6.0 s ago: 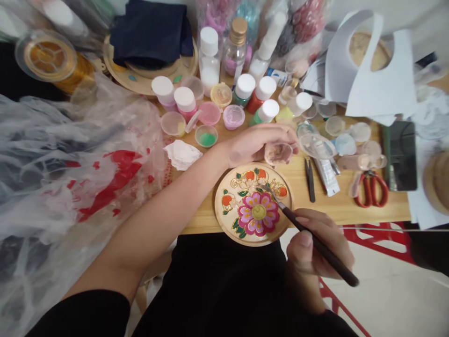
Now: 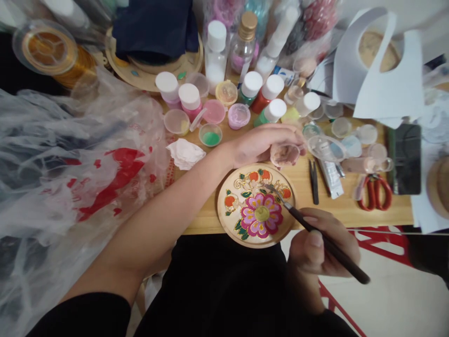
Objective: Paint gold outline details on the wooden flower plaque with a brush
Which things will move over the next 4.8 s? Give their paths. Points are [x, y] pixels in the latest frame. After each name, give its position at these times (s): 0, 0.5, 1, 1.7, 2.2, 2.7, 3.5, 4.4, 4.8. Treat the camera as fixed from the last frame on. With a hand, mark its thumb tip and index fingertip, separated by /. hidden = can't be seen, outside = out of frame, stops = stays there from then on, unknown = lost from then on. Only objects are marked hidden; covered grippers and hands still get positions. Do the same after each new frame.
dark-handled palette knife: [331, 228] [339, 224] [324, 219] stops

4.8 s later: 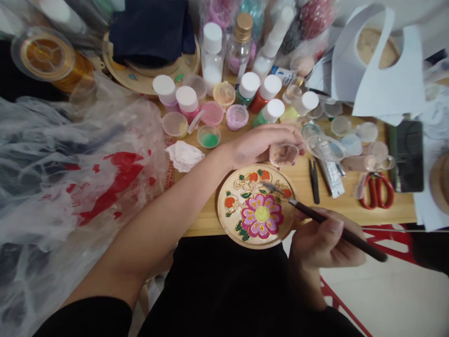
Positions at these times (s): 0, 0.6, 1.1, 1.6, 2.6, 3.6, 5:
dark-handled palette knife: [325, 221] [324, 218] [326, 220] [327, 220] [330, 223] [334, 225] [329, 236]
right hand: [333, 218]/[318, 213] [330, 216]/[315, 212] [336, 219]/[319, 213] [333, 217]/[316, 213] [338, 219]/[319, 214] [337, 224]/[326, 217] [319, 230]/[319, 221]

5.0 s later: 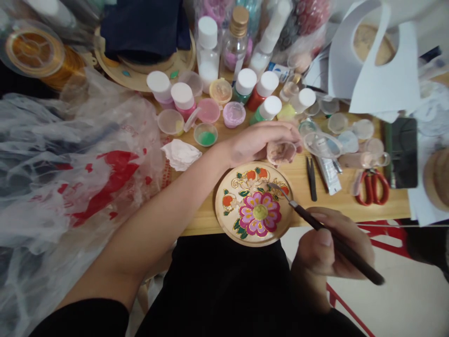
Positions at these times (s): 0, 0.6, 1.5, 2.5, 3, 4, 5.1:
dark-handled palette knife: [326, 233] [330, 233] [330, 213] [327, 211] [339, 219] [339, 223] [329, 217]
right hand: [316, 227]/[316, 218] [325, 228]/[319, 219] [340, 208]/[317, 208] [341, 207]/[320, 207] [347, 215]/[332, 213] [337, 214]/[330, 214] [324, 208]/[318, 210]

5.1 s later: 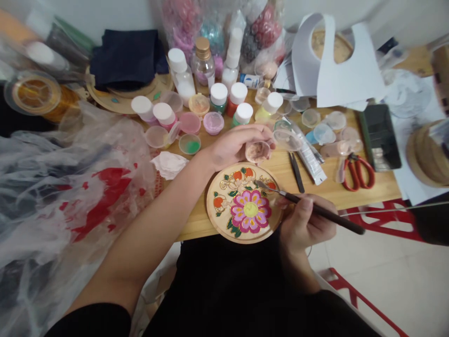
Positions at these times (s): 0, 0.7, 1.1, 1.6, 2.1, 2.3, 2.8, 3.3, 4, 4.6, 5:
dark-handled palette knife: [310, 205] [310, 205] [309, 205] [308, 204] [309, 206] [310, 206] [308, 204] [308, 204] [307, 202] [308, 203] [304, 213]
right hand: [304, 197]/[300, 200] [306, 196]/[302, 200] [303, 197]/[301, 201] [303, 197]/[300, 199] [303, 199]/[302, 200] [306, 200]/[303, 201] [304, 198]/[301, 199] [304, 196]/[300, 198] [304, 195]/[299, 197] [304, 198]/[302, 198] [295, 208]/[294, 202]

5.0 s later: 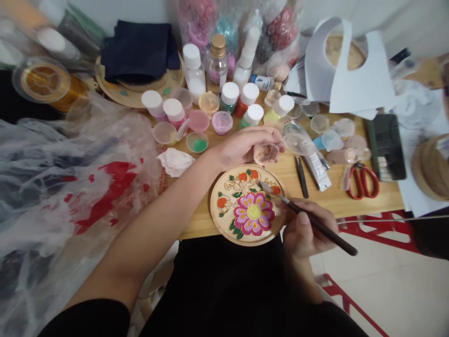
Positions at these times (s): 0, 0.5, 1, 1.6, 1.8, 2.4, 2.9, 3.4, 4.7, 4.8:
right hand: [300, 213]/[300, 207] [296, 213]/[295, 207] [296, 215]/[294, 209] [293, 215]/[292, 208] [292, 214]/[291, 208] [298, 215]/[297, 210] [303, 211]/[306, 209] [284, 209]/[289, 206] stops

